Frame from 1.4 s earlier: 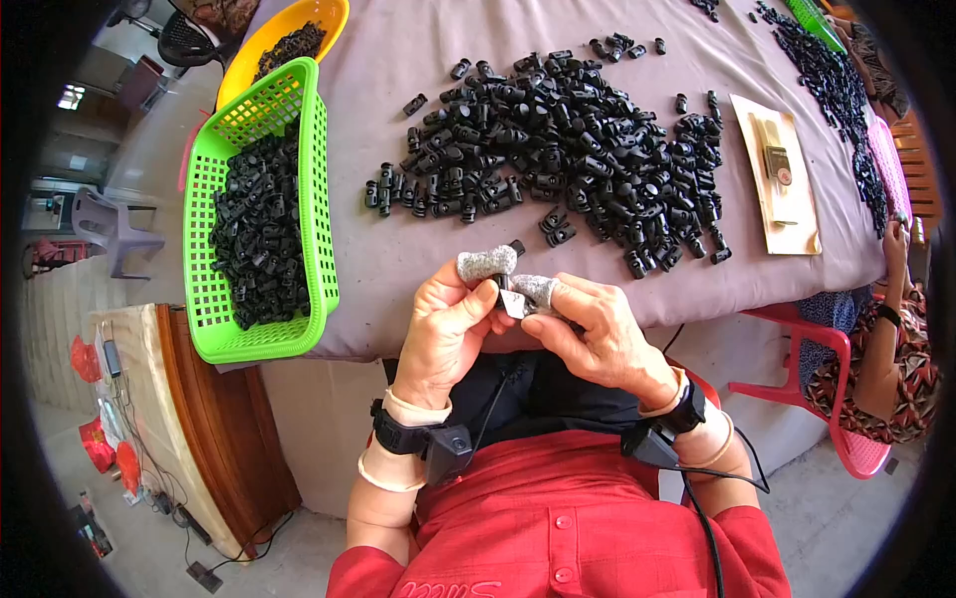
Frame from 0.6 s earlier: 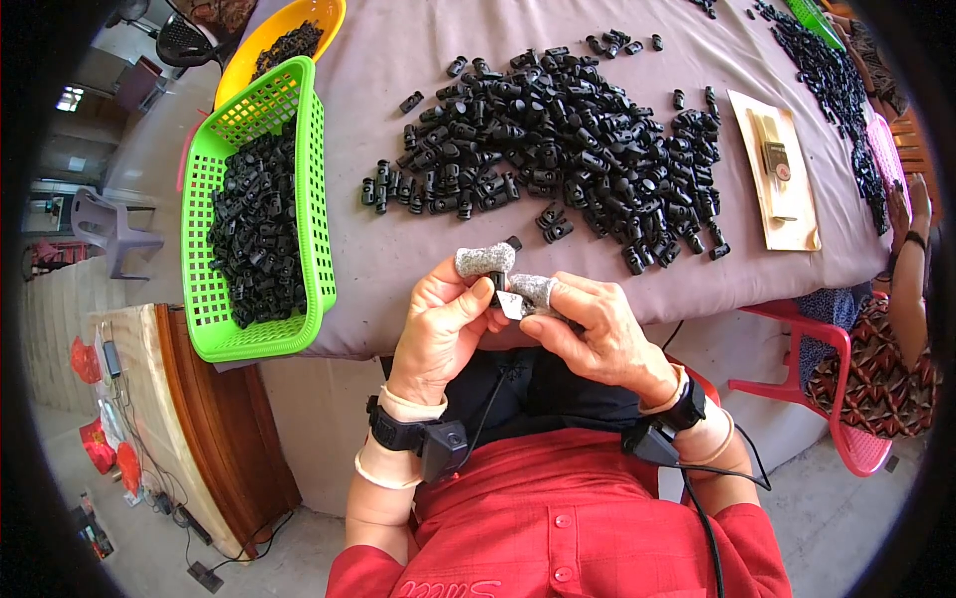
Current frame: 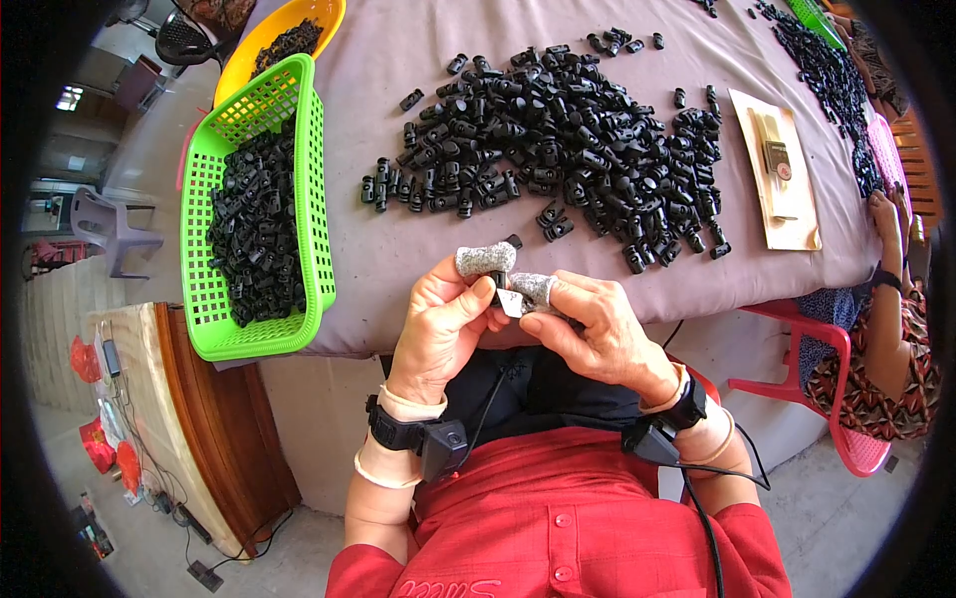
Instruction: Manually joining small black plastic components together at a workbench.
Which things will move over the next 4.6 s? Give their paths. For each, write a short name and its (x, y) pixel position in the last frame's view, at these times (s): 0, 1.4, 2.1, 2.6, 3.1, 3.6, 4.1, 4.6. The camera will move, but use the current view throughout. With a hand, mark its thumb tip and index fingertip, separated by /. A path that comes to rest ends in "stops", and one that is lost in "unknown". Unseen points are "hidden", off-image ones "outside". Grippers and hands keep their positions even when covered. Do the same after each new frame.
small metal blade: (512, 303) (514, 303) (559, 273) (560, 258) (558, 259) (554, 273) (546, 291) (528, 292)
small black plastic component: (511, 244) (511, 244) (511, 244) (511, 244) (513, 253) (515, 275) (510, 283) (490, 281)
right hand: (532, 328)/(531, 306) (533, 327)/(536, 310) (553, 298)/(548, 276) (558, 276)/(553, 270) (559, 280)/(553, 273) (559, 291)/(550, 273) (550, 317)/(537, 287) (537, 317)/(539, 295)

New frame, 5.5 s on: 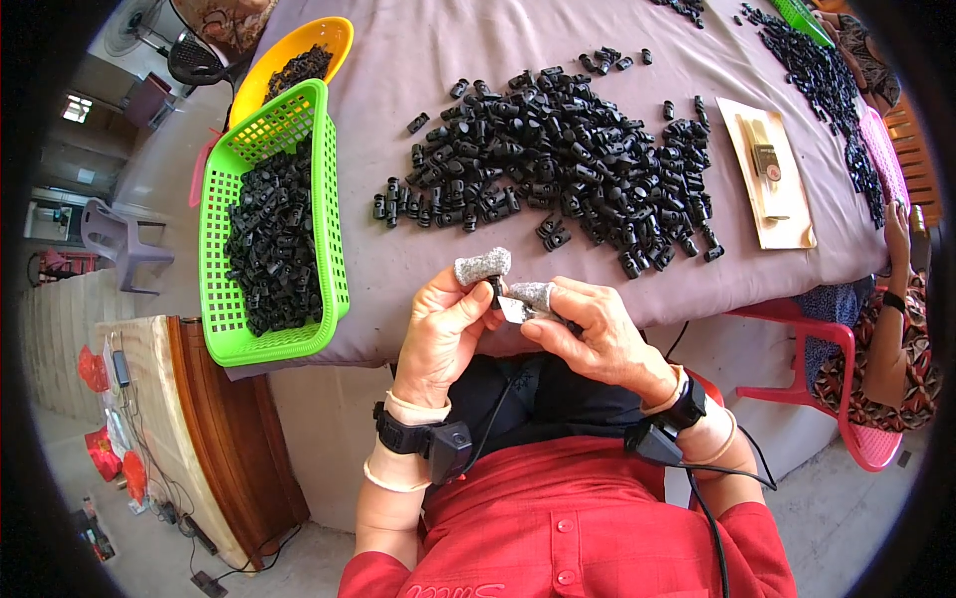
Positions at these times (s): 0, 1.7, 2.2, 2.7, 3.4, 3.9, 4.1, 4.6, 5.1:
small metal blade: (515, 311) (512, 313) (512, 311) (511, 307) (512, 310) (513, 313) (513, 312) (516, 304) (552, 305)
small black plastic component: (494, 293) hidden (494, 296) (496, 297) (496, 297) (497, 297) (497, 297) (497, 300) (516, 307)
right hand: (531, 333)/(530, 308) (531, 332)/(542, 320) (530, 327)/(538, 316) (528, 327)/(542, 316) (529, 328)/(541, 317) (531, 331)/(547, 322) (530, 332)/(546, 321) (531, 325)/(544, 313) (530, 334)/(530, 283)

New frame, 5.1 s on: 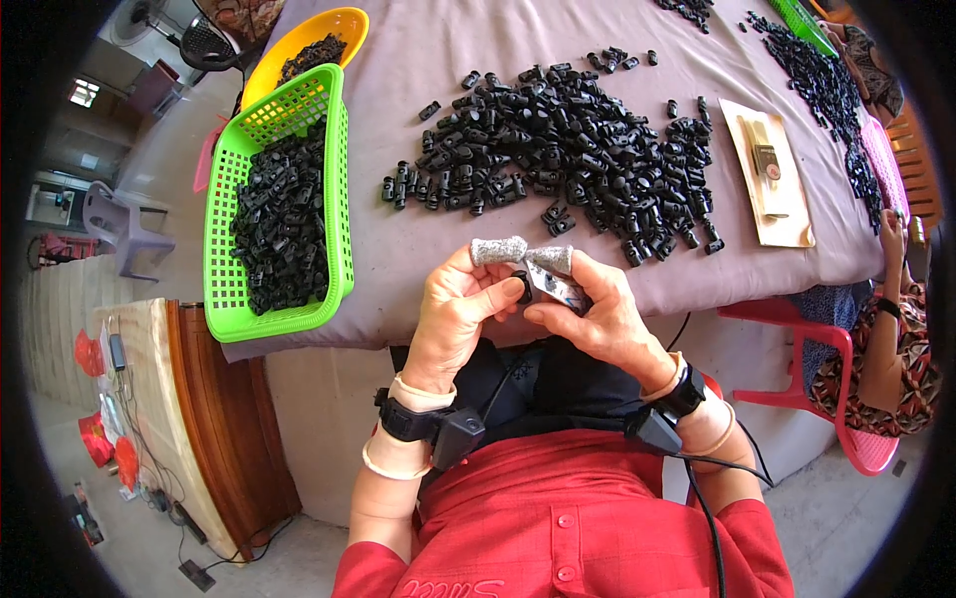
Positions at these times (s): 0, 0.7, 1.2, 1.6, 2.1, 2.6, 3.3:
small black plastic component: (521, 287) (523, 286) (526, 292) (525, 292) (417, 270) hidden hidden
left hand: (518, 281)/(514, 252) (508, 270)/(518, 251) (516, 272)/(525, 253) (519, 276)/(525, 252) (388, 241)/(391, 217) (258, 237)/(255, 215) unknown
right hand: (533, 317)/(535, 266) (536, 310)/(538, 278) (536, 307)/(545, 285) (536, 304)/(540, 279) (536, 302)/(550, 284) (538, 296)/(554, 279) (540, 292)/(553, 273)

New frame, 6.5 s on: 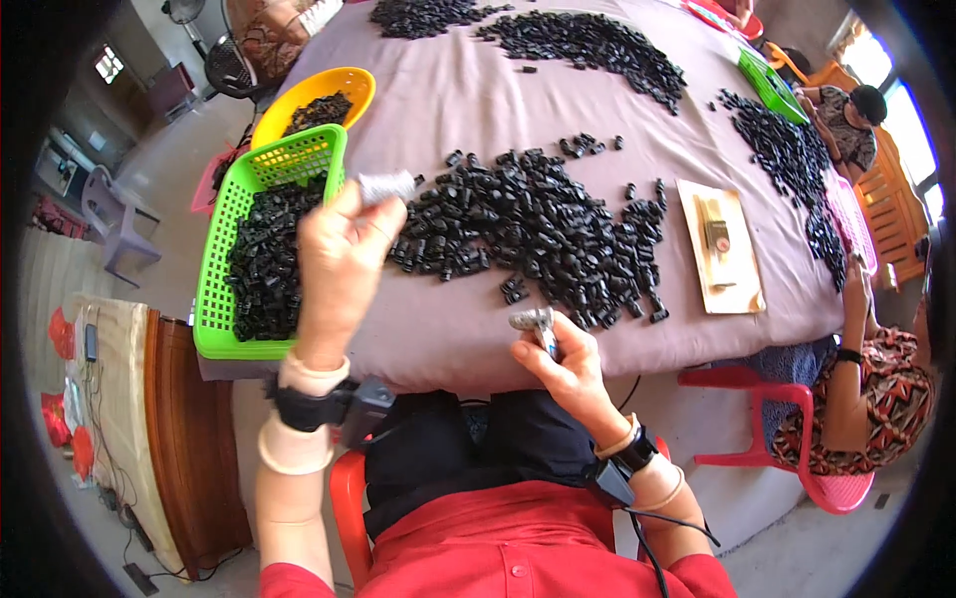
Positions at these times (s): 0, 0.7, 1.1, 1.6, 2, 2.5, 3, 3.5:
small metal blade: (547, 339) (545, 343) (541, 339) (542, 333) (568, 314) (582, 308) (578, 309) (578, 317)
cluster of black plastic components: (426, 254) (460, 254) (454, 281) stops
left hand: (393, 205)/(399, 187) (452, 271)/(456, 241) (420, 284)/(417, 262) unknown
right hand: (515, 348)/(517, 328) (515, 357)/(520, 340) (511, 355)/(520, 345) (514, 349)/(517, 330) (540, 318)/(537, 303) (560, 323)/(553, 307) stops

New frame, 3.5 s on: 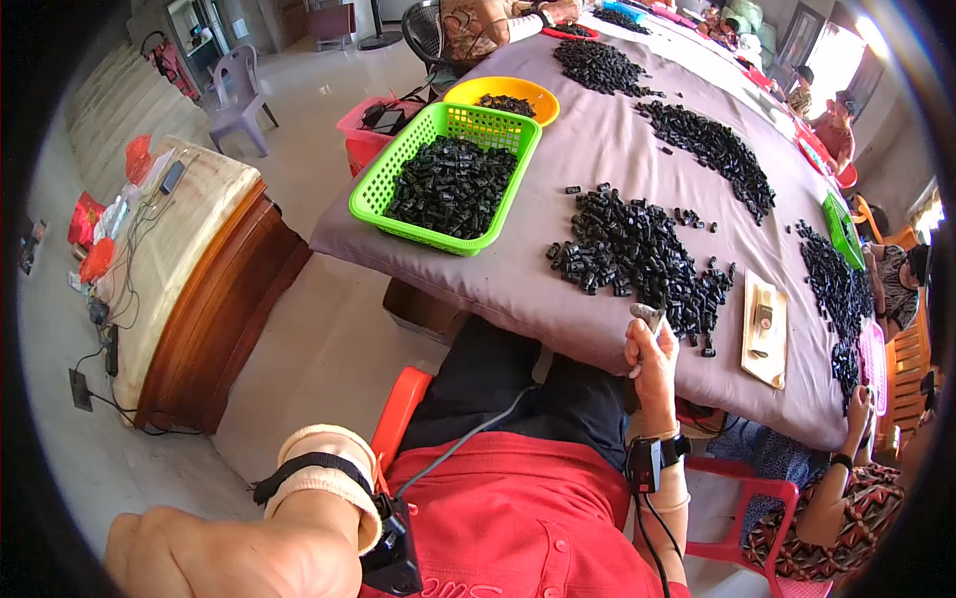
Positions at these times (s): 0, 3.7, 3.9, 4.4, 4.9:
small metal blade: (656, 324) (645, 330) (654, 323) (634, 346) (592, 363)
right hand: (638, 322)/(636, 312) (626, 326)/(630, 308) (637, 319)/(638, 308) (607, 341)/(611, 333) (562, 360)/(571, 347)

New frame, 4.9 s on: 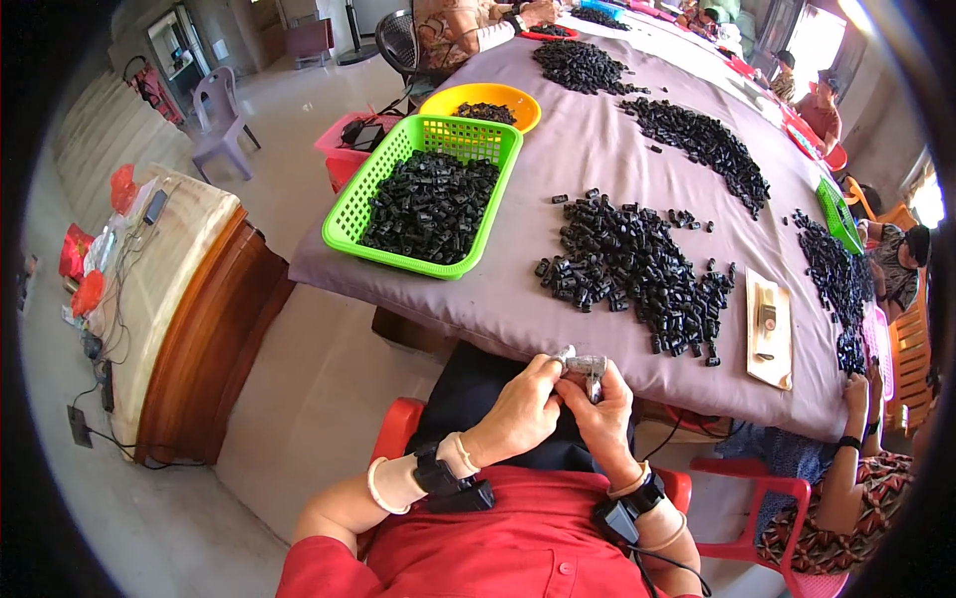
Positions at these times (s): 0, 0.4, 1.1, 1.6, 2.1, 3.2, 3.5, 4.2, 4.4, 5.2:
small metal blade: (593, 386) (597, 387) (591, 386) (620, 363) (625, 364) (580, 357) (562, 367) (568, 363) (600, 356) (594, 357)
left hand: (553, 393)/(569, 358) (561, 401)/(575, 372) (563, 396)/(581, 380) (566, 287)/(571, 271) (572, 306)/(577, 286) (550, 344)/(560, 337) (547, 342)/(559, 337) (549, 343)/(563, 339) (562, 356)/(570, 346) (554, 355)/(571, 337)
right hand: (561, 384)/(570, 370) (567, 383)/(584, 355) (568, 382)/(583, 347) (596, 363)/(601, 345) (599, 361)/(601, 348) (585, 370)/(586, 346) (570, 380)/(567, 362) (573, 380)/(572, 363) (588, 369)/(587, 353) (586, 375)/(584, 354)

